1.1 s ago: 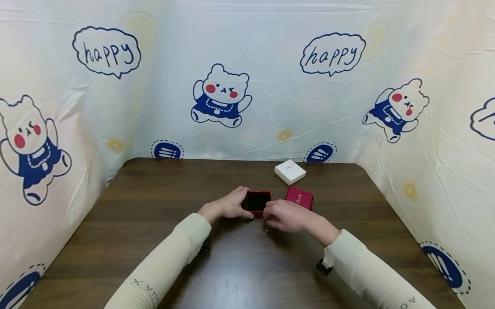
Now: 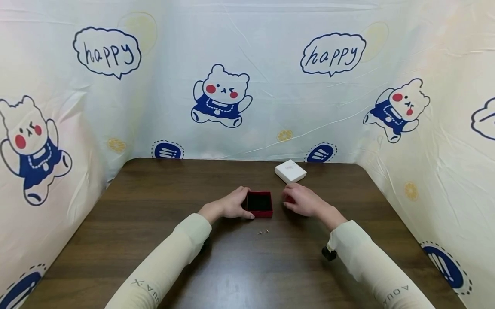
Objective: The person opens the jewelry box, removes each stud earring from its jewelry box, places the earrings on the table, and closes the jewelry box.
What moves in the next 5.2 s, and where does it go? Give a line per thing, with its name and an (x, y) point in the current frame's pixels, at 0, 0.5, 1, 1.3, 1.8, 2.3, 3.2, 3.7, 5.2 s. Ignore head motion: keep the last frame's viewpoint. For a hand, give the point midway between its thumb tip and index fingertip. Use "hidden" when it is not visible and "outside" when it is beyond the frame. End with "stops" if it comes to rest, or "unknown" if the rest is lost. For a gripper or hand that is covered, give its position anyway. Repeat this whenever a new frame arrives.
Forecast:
red jewelry box lid: hidden (292, 199) (293, 198) (290, 196) (284, 194) (278, 196) (263, 199) (259, 202) (260, 205)
red jewelry box base: (259, 204) (259, 204) (259, 204) (259, 205) (260, 204) (259, 205) (254, 208) (255, 211) (257, 214)
right hand: (276, 201) (282, 199) (284, 198) (280, 195) (273, 195) (268, 198) (250, 200) (246, 203) (248, 206)

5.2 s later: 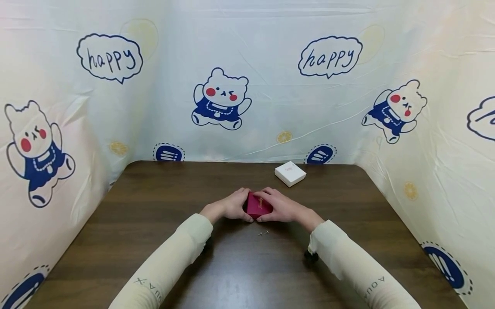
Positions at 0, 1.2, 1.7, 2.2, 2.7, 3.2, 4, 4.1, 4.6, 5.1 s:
red jewelry box lid: (259, 205) (245, 183) (235, 174) (230, 170) stops
red jewelry box base: (257, 215) (248, 192) (237, 180) (232, 178) stops
white jewelry box lid: (290, 173) (290, 173) (290, 173) (289, 169) (287, 169) (284, 172) (269, 179) (266, 181) (259, 189) (260, 201)
white jewelry box base: (290, 183) (290, 183) (290, 183) (287, 177) (286, 177) (281, 180) (267, 190) (264, 192) (259, 201) (261, 212)
left hand: (246, 207) (231, 187) (220, 178) (215, 176) (213, 176) (215, 173) (236, 178) (240, 180) (248, 191) (247, 202)
right hand: (247, 207) (268, 198) (279, 184) (287, 173) (284, 172) (283, 175) (267, 183) (265, 184) (257, 193) (257, 203)

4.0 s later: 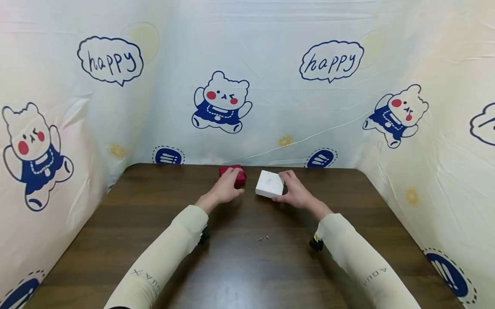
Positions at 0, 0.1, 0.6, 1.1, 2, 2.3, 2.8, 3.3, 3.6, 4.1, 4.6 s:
white jewelry box lid: (270, 183) (267, 185) (260, 193) (261, 205) (261, 204) (261, 205) (261, 205) (260, 204) (260, 202) (262, 201) (274, 196)
white jewelry box base: (268, 194) (265, 196) (260, 206) (262, 218) (261, 218) (261, 218) (261, 218) (261, 218) (261, 219) (262, 217) (263, 211)
left hand: (236, 181) (240, 184) (248, 195) (247, 206) stops
right hand: (268, 186) (265, 188) (257, 197) (258, 207) (254, 207) (254, 207) (253, 208) (254, 207) (254, 207) (256, 203) (268, 199)

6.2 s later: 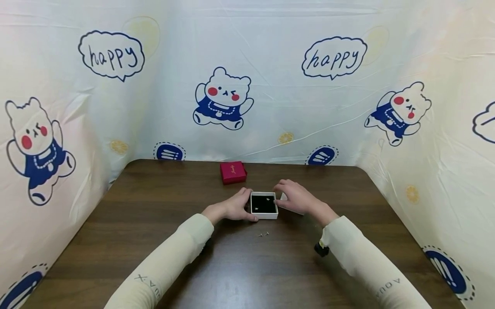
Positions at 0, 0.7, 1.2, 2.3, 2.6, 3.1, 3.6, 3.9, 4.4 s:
small stud earring: (268, 199) (268, 199) hidden (270, 201) (266, 213) (262, 229) stops
right hand: (266, 197) (261, 202) (262, 201) (263, 203) (260, 215) (256, 232) (252, 216) (252, 208) (249, 209)

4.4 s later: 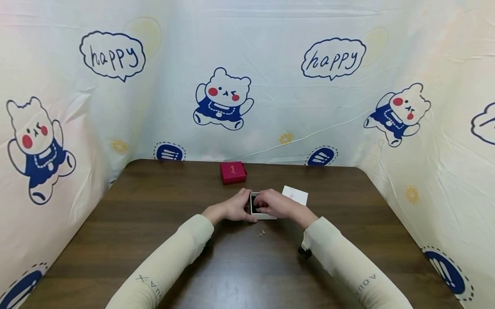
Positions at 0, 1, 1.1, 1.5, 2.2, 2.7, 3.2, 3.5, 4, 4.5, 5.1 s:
white jewelry box lid: (295, 196) (295, 196) (295, 196) (295, 196) (295, 196) (295, 196) (287, 197) (287, 197) (288, 191) (275, 195) (263, 198)
small stud earring: (257, 209) (261, 206) (260, 210) (258, 224) (263, 227) stops
right hand: (249, 209) (254, 208) (254, 214) (253, 228) (258, 227) (267, 207) (279, 201) (282, 199) (280, 193) (267, 197) (253, 202)

